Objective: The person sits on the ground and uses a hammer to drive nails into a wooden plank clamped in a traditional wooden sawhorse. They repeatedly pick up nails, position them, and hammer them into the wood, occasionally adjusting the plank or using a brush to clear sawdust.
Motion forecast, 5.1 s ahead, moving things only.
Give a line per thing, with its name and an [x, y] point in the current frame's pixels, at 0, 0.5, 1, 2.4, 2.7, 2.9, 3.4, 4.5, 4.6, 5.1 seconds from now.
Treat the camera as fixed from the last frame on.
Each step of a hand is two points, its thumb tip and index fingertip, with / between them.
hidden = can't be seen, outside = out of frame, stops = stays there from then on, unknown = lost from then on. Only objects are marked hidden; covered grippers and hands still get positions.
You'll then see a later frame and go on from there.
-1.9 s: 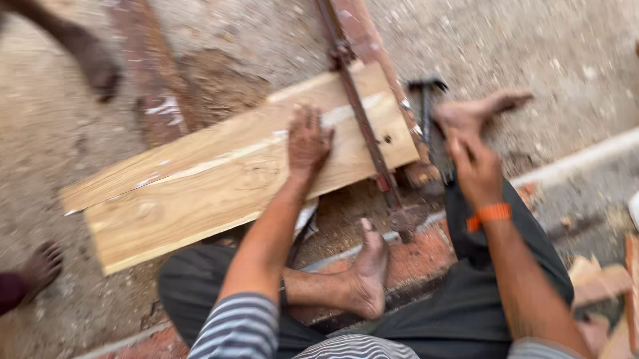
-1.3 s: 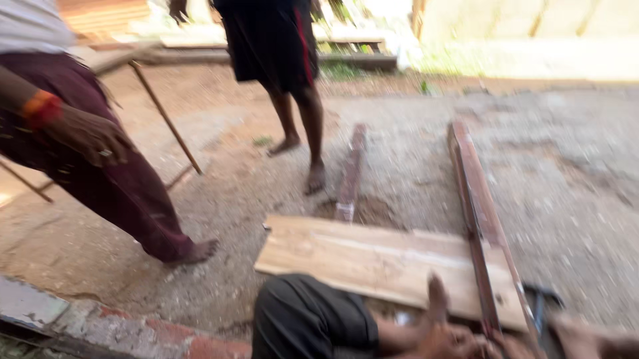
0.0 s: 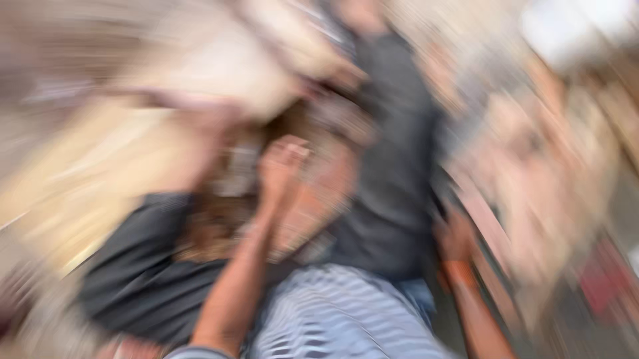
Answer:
thin dark metal rod: hidden hidden [338, 183] [350, 161] [363, 117] [374, 126] [381, 107] [384, 55] [387, 62] [399, 98]
rusty oval clamp screw handle: [362, 112] [362, 112] [362, 112] [362, 112] [362, 112] [362, 112] [351, 98] [363, 61] [362, 54] [364, 100]
left hand: [300, 154]/[302, 150] outside [337, 204]/[341, 199] [333, 143]/[331, 136] [401, 99]/[413, 90] [429, 105]/[430, 88] [396, 110]/[374, 85] [377, 85]/[366, 95] [380, 88]/[366, 98] [329, 100]/[329, 93]
right hand: [435, 211]/[445, 197] [395, 105]/[396, 87] [355, 180]/[354, 174] [349, 72]/[338, 68] [358, 66]/[342, 66] [366, 72]/[349, 81] [377, 93]/[372, 84] [389, 58]/[382, 51] [388, 61]/[380, 50] [402, 110]/[393, 106]

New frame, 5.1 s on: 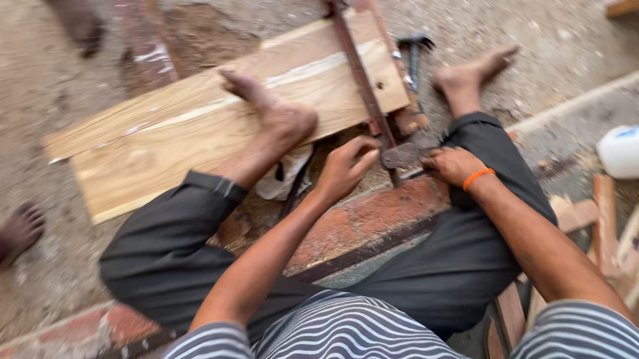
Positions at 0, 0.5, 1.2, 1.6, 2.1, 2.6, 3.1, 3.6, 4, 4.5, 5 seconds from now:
black steel claw hammer: [414, 70] [414, 70] [414, 70] [414, 70] [414, 70] [414, 70] [414, 70] [426, 67] [481, 2] [405, 54] [428, 58]
thin dark metal rod: [431, 160] [470, 124] hidden hidden hidden hidden hidden hidden hidden hidden hidden
left hand: [374, 153]/[375, 145] [218, 210]/[233, 202] [224, 152]/[217, 164] [224, 136]/[215, 148] [222, 150]/[214, 162] [225, 144]/[217, 159] [244, 143]/[236, 144] [324, 45]/[305, 19] [324, 53]/[308, 32] [323, 50]/[306, 30] [321, 46]/[305, 25]
right hand: [430, 172]/[423, 165] [465, 144]/[466, 144] [310, 84]/[333, 52] [280, 104]/[292, 66] [384, 51]/[369, 22] [414, 52]/[400, 27] [419, 78]/[416, 67] [421, 85]/[424, 84] [455, 45]/[474, 10] [414, 71]/[422, 37] [428, 52]/[435, 34]

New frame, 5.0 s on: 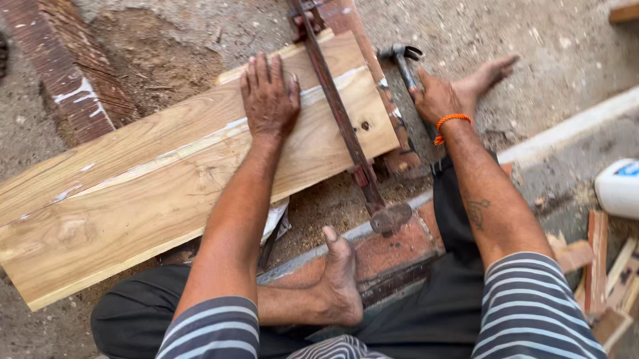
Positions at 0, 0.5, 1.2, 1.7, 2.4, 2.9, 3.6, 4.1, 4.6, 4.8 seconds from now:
black steel claw hammer: [411, 84] [417, 98] stops
pale pink wooden strip: hidden [536, 278] [536, 278] [536, 278] [535, 226] [475, 131] [278, 88] [315, 101] stops
wide pink plywood strip: hidden [534, 331] [534, 331] [517, 316] [485, 313] hidden hidden hidden hidden hidden
left hand: [292, 81]/[271, 57] [295, 160]/[286, 144] [309, 250]/[314, 239] [301, 253]/[313, 258] [282, 235]/[293, 238] [261, 234]/[274, 234] [236, 206]/[246, 206] [238, 208]/[237, 206] [282, 228]/[278, 218] [270, 211]/[267, 207]
right hand: [411, 79]/[418, 59] [524, 304]/[523, 309] [535, 345]/[556, 351] [519, 307]/[525, 312] [514, 235]/[551, 230] [462, 158]/[497, 125] [270, 106]/[276, 94] [417, 123]/[419, 140] [341, 193]/[346, 203] [313, 217]/[318, 225]

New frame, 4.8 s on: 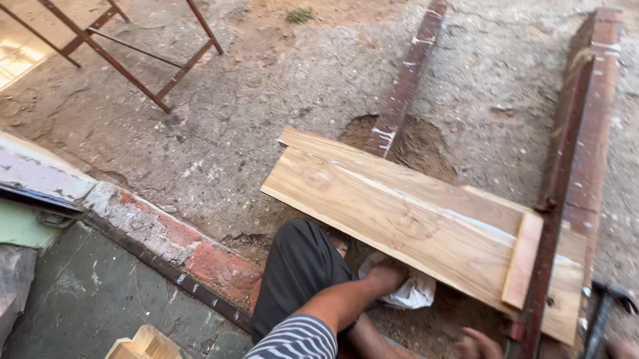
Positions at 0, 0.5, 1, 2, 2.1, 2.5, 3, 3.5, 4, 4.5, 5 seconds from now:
rusty brown claw hammer: hidden hidden hidden [467, 350] [475, 335] [530, 348] [567, 345] [549, 330] [570, 335] [538, 326] [531, 314]
small steel nail: hidden hidden hidden [434, 202] [445, 202] [514, 262] [546, 286] [543, 286] [535, 288] hidden hidden
left hand: [406, 277]/[403, 272] [408, 278]/[406, 274] [406, 280]/[413, 278] [436, 203]/[436, 201] [439, 206]/[447, 201] [515, 264]/[521, 264] [542, 287]/[575, 269] [536, 290]/[568, 263] [527, 271]/[542, 253] [525, 272]/[540, 255] [507, 257]/[540, 253]
right hand: [433, 317]/[430, 327] [406, 273]/[404, 279] [426, 279]/[424, 281] [460, 350]/[463, 338] [464, 333]/[490, 324] [513, 354]/[552, 345] [549, 350]/[594, 348] [540, 328]/[581, 315] [554, 341]/[603, 337] [527, 318]/[552, 309] [521, 322]/[549, 311]

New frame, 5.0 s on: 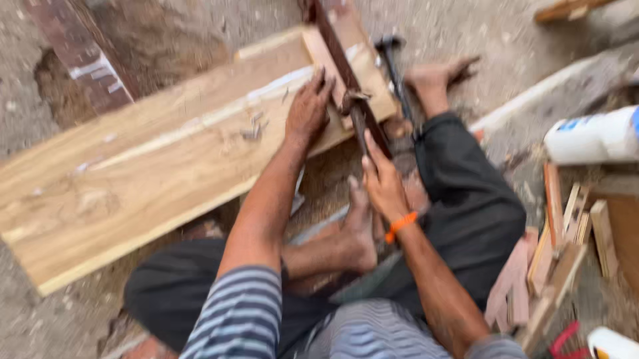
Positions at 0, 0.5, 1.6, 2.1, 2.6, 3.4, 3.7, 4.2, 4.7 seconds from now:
rusty brown claw hammer: [363, 142] [380, 144] [365, 157] [366, 165] [377, 121] [363, 107] [474, 51] [385, 68] hidden
left hand: [316, 102]/[331, 76] [318, 102]/[334, 79] [317, 102]/[330, 83] [279, 93]/[274, 92] [334, 69]/[335, 60] [330, 76]/[319, 34] [304, 84]/[308, 50] [303, 73]/[306, 45] [283, 123]/[242, 80]
right hand: [364, 162]/[371, 133] [374, 156]/[390, 123] [359, 164]/[369, 137] [359, 170]/[376, 145] [373, 132]/[386, 105] [360, 108]/[373, 74] [413, 108]/[466, 86] [357, 97]/[370, 74] [301, 72]/[313, 36]

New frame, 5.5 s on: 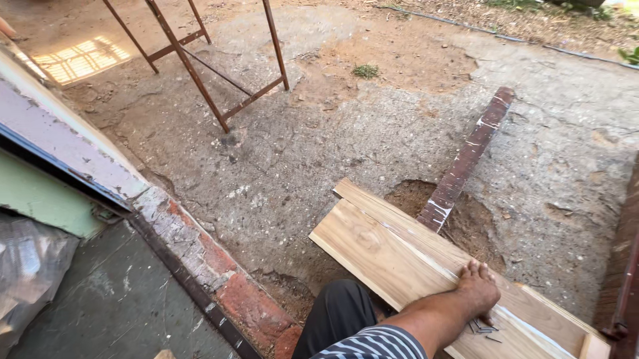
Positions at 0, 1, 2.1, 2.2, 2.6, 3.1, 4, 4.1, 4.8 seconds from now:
left hand: [488, 323]/[490, 271] [500, 318]/[511, 263] [508, 311]/[501, 304] [508, 309]/[501, 306] [637, 343]/outside [632, 350]/outside [602, 311]/[564, 303] [606, 310]/[569, 302] [601, 313]/[561, 305]
right hand: [601, 307]/[636, 306] outside outside outside outside outside outside outside outside

